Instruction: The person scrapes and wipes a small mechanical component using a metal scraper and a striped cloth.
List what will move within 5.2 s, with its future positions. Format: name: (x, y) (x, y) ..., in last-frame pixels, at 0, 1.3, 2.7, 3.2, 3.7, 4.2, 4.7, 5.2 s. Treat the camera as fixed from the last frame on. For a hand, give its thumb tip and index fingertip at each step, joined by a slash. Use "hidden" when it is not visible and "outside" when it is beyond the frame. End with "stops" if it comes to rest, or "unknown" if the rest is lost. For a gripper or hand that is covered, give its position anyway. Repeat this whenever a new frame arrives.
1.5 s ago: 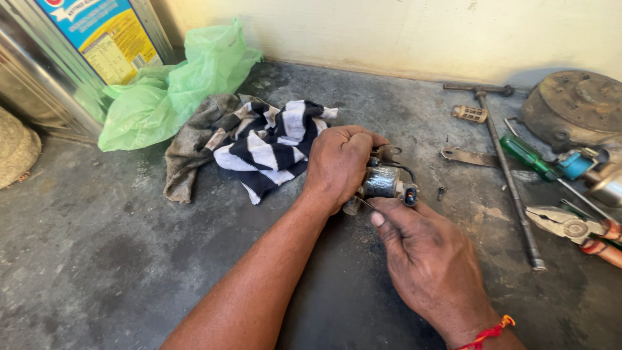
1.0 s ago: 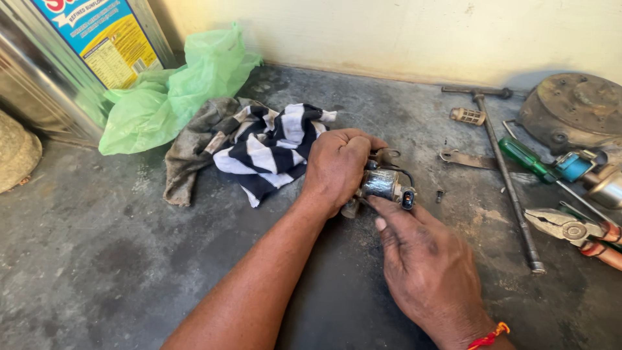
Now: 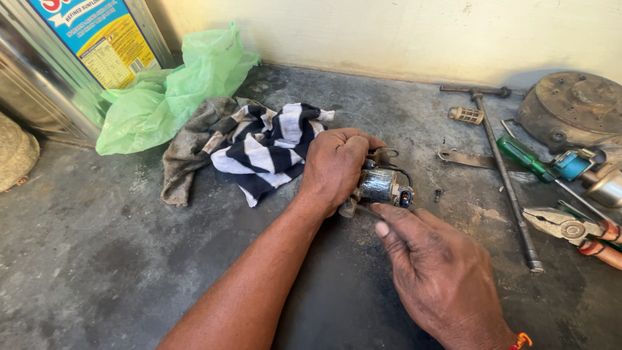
flat metal scraper blade: (369, 212) (452, 225) (417, 231) (426, 224) (433, 222) (427, 218) (401, 224) (409, 215)
left hand: (362, 142)/(381, 150) (357, 143)/(377, 145) (357, 141)/(373, 144) (356, 139)/(374, 142) (353, 139)/(373, 145) (350, 139)/(370, 143) (350, 138)/(372, 142) (346, 142)/(368, 147)
right hand: (381, 232)/(380, 214) (394, 237)/(397, 217) (376, 212)/(376, 196) (384, 211)/(387, 195) (392, 212)/(395, 197) (389, 208)/(389, 195) (372, 209)/(373, 194) (380, 203)/(381, 190)

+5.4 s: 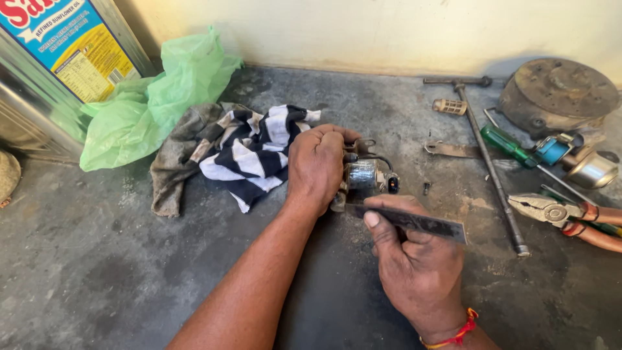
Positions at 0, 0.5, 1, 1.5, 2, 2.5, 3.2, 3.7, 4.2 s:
flat metal scraper blade: (406, 221) (391, 214) (401, 208) (363, 242) (355, 211) (353, 203) (337, 214) (350, 203) (352, 201)
left hand: (333, 139)/(355, 141) (333, 140)/(353, 144) (334, 138)/(357, 139) (341, 140)/(360, 143) (346, 137)/(363, 141) (345, 141)/(360, 144) (344, 142)/(359, 145) (343, 142)/(359, 146) (339, 142)/(356, 147)
right hand: (370, 216)/(370, 203) (361, 207)/(361, 195) (388, 227)/(378, 211) (358, 249)/(365, 215) (364, 225)/(364, 209) (364, 221)/(357, 191) (359, 231)/(354, 211) (359, 222)/(356, 200) (364, 220)/(361, 194)

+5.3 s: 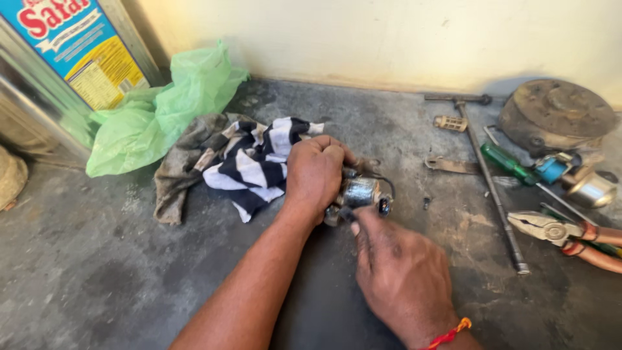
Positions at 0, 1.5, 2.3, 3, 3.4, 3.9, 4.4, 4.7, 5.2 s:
small metal pump component with wire connector: (356, 192) (356, 188) (356, 185) (356, 178) (355, 202) (359, 209) (348, 205) stops
flat metal scraper blade: (348, 214) (351, 216) (349, 209) (365, 203) (384, 205) (393, 206) (398, 207) (398, 209) (394, 214)
left hand: (337, 150)/(351, 159) (333, 152)/(348, 155) (335, 152)/(352, 158) (326, 145)/(339, 145) (334, 142)/(330, 157) (373, 191)/(366, 179) (355, 165)/(344, 168) (359, 165)/(346, 176) (355, 159)/(342, 184)
right hand: (357, 223)/(358, 206) (357, 226)/(356, 195) (360, 227)/(357, 196) (372, 218)/(369, 189) (385, 214)/(385, 188) (395, 217)/(398, 195) (392, 213)/(396, 187) (390, 209)/(391, 189) (394, 225)/(395, 202)

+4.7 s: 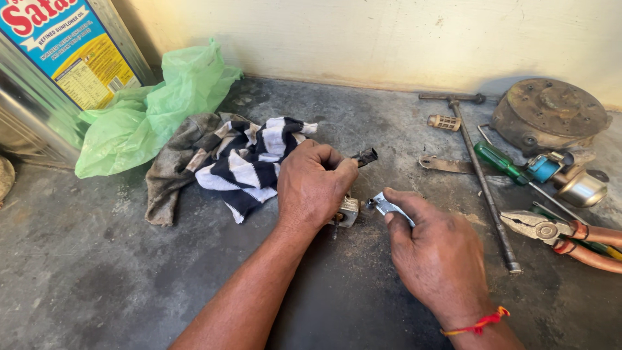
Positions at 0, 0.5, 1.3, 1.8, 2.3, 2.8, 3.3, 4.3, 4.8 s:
flat metal scraper blade: (392, 209) (388, 214) (374, 214) (365, 214) (365, 210) (363, 220) (386, 220) (390, 217) (399, 257)
right hand: (384, 209)/(385, 190) (388, 225)/(389, 203) (380, 221)/(386, 202) (368, 226)/(374, 204) (368, 216)/(374, 208) (371, 229)/(378, 222) (374, 229)/(383, 204) (373, 225)/(396, 213) (373, 225)/(382, 200)

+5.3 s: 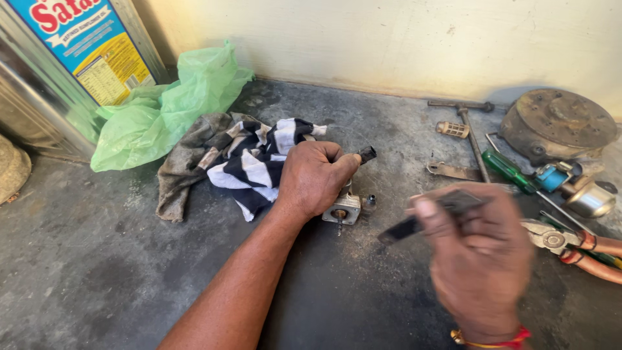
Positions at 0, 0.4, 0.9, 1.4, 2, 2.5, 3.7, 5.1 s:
small metal pump component with wire connector: (344, 205) (340, 195) (351, 187) (367, 190) (374, 203) stops
flat metal scraper blade: (431, 217) (424, 197) (436, 185) (448, 187) (434, 186) hidden hidden hidden
navy and white striped cloth: (255, 165) (255, 165) (255, 165) (255, 165) (280, 150) (457, 177) (429, 203) (435, 223)
left hand: (355, 158)/(339, 184) (327, 130)/(340, 147) (374, 183)/(320, 161) (388, 200)/(359, 146) (271, 126)/(264, 130) outside/(559, 150) (397, 244)/(408, 241) (316, 153)/(333, 154)
right hand: (424, 206)/(438, 195) (396, 212)/(396, 206) (411, 193)/(410, 192) (424, 189)/(424, 181) (421, 189)/(420, 176) (621, 172)/(540, 134) (453, 181)/(446, 159) (450, 200)/(443, 191)

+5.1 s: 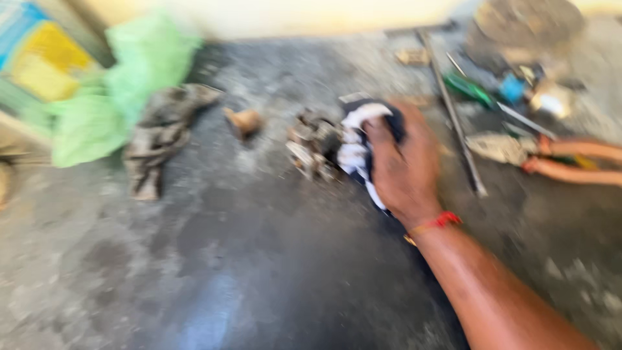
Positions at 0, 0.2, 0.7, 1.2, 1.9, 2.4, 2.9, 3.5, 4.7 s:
small metal pump component with wire connector: (314, 146) (314, 146) (314, 146) (317, 146) (300, 125) (332, 136) (333, 137) (283, 110) (150, 84)
navy and white striped cloth: (367, 146) (388, 185) (357, 169) (361, 154) (488, 114) (400, 136) stops
dirty grey rag: (160, 131) (160, 131) (160, 131) (160, 131) (160, 131) (160, 131) (129, 143) (427, 17) (291, 179)
left hand: (233, 98)/(258, 97) (116, 107)/(153, 100) (280, 124)/(299, 105) (345, 190)/(326, 103) (329, 173)/(283, 59) (344, 185)/(313, 83) (354, 191)/(320, 88) (238, 79)/(300, 84) (72, 81)/(172, 46)
right hand: (376, 121)/(375, 115) (394, 151)/(391, 146) (373, 126)/(369, 126) (370, 111)/(372, 111) outside unknown

